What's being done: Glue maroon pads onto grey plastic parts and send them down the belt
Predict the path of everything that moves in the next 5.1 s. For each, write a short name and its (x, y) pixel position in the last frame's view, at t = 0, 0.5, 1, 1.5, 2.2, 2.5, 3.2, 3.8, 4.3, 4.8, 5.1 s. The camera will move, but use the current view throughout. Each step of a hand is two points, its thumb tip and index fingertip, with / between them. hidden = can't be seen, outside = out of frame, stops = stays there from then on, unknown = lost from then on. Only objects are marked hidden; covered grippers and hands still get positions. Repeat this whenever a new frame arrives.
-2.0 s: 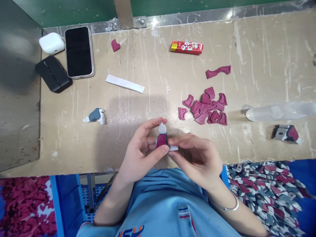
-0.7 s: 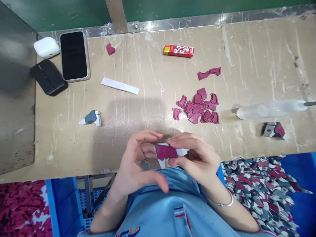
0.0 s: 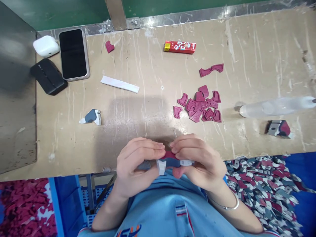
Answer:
grey plastic part with maroon pad: (171, 160) (174, 167) (176, 161) (176, 159) (174, 165) (173, 165) (172, 165) (172, 162) (218, 136) (248, 131) (248, 131)
grey and white plastic part: (91, 117) (91, 117) (91, 117) (91, 117) (91, 117) (91, 117) (91, 117) (91, 117) (91, 117) (129, 129) (152, 137)
left hand: (164, 158)/(169, 156) (182, 174)/(155, 160) (171, 163)/(151, 161) (171, 159)/(150, 164) (181, 176)/(155, 162) (182, 176)/(150, 161) (179, 171)/(147, 159) (170, 160)/(151, 156) (117, 126)/(104, 107) unknown
right hand: (170, 172)/(171, 161) (173, 179)/(173, 168) (173, 168)/(196, 160) (175, 166)/(200, 158) (169, 173)/(212, 159) (169, 172)/(215, 157) (169, 173)/(207, 157) (170, 163)/(187, 163) (219, 142)/(227, 148) outside/(262, 134) (260, 143)/(233, 121)

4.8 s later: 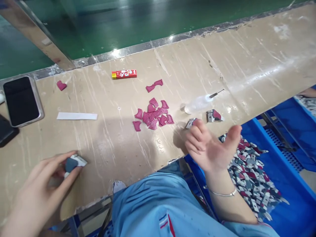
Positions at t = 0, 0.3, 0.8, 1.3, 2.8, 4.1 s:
grey and white plastic part: (87, 159) (108, 160) (124, 159) stops
translucent glue bottle with needle tip: (197, 105) (197, 105) (166, 142) (160, 149) (167, 159) (172, 163)
right hand: (231, 128)/(194, 128) (180, 140)/(171, 125) (141, 155)/(142, 140) (128, 162)/(135, 148) (127, 169)/(140, 158) (133, 170)/(145, 170)

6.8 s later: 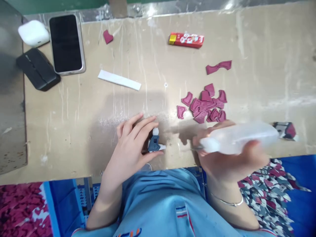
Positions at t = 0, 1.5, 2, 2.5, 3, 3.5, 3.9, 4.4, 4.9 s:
grey and white plastic part: (155, 143) (163, 150) (168, 147) (167, 147) (169, 148) (169, 155) (168, 154) (173, 152) (181, 157)
translucent glue bottle with needle tip: (239, 138) (274, 119) stops
maroon pad: hidden (216, 130) (185, 154) (171, 148) (173, 150) (166, 158) (164, 155) (170, 153) (175, 164)
small bunch of maroon pads: (216, 116) (209, 137) (213, 139) stops
left hand: (162, 149)/(157, 125) (168, 155)/(168, 129) (171, 150)/(170, 126) (168, 150)/(170, 130) (170, 154)/(171, 130) (181, 165)/(162, 136) (177, 164)/(163, 131) (182, 161)/(164, 135) (185, 167)/(175, 142)
right hand: (251, 140)/(204, 133) (219, 128)/(213, 126) (197, 155)/(185, 160) (181, 157)/(168, 159) (178, 154)/(166, 157) (174, 166)/(186, 157) (171, 165)/(186, 169) (179, 162)/(196, 171) (182, 161)/(208, 140)

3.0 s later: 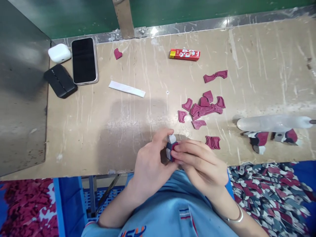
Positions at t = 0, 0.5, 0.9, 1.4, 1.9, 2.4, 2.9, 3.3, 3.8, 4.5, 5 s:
grey and white plastic part: (171, 149) (170, 154) (169, 153) (174, 151) (181, 155) (183, 159) (175, 156) (179, 165) (185, 175) (185, 176) (188, 175)
maroon pad: (174, 150) (167, 156) (166, 154) (171, 152) (176, 161) (178, 161) (179, 161) (178, 163) (180, 167) stops
left hand: (172, 155)/(173, 133) (180, 161)/(164, 137) (177, 161)/(165, 133) (181, 158)/(166, 136) (184, 165)/(175, 142) (183, 163)/(179, 150) (177, 155)/(170, 148) (172, 164)/(177, 156) (178, 173)/(174, 165) (171, 164)/(174, 173) (179, 171)/(174, 169)
right hand: (179, 154)/(168, 157) (175, 164)/(185, 154) (173, 163)/(184, 164) (180, 161)/(193, 166) (182, 160)/(203, 139) (187, 163)/(212, 150) (175, 165)/(177, 153) (178, 177)/(181, 160) (182, 191)/(185, 175) (186, 194)/(186, 175) (186, 192)/(189, 176)

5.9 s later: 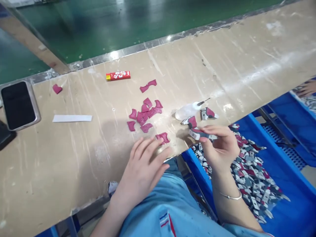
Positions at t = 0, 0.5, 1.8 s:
grey plastic part with maroon pad: (191, 122) (202, 121) hidden
grey and white plastic part: (200, 134) (207, 129) hidden
red and yellow candy pack: (118, 76) (118, 76) (227, 116)
left hand: (166, 162)/(169, 151) (155, 144)/(156, 135) (193, 130)/(174, 92)
right hand: (192, 137)/(199, 134) (196, 123)/(198, 120) (253, 120)/(241, 107)

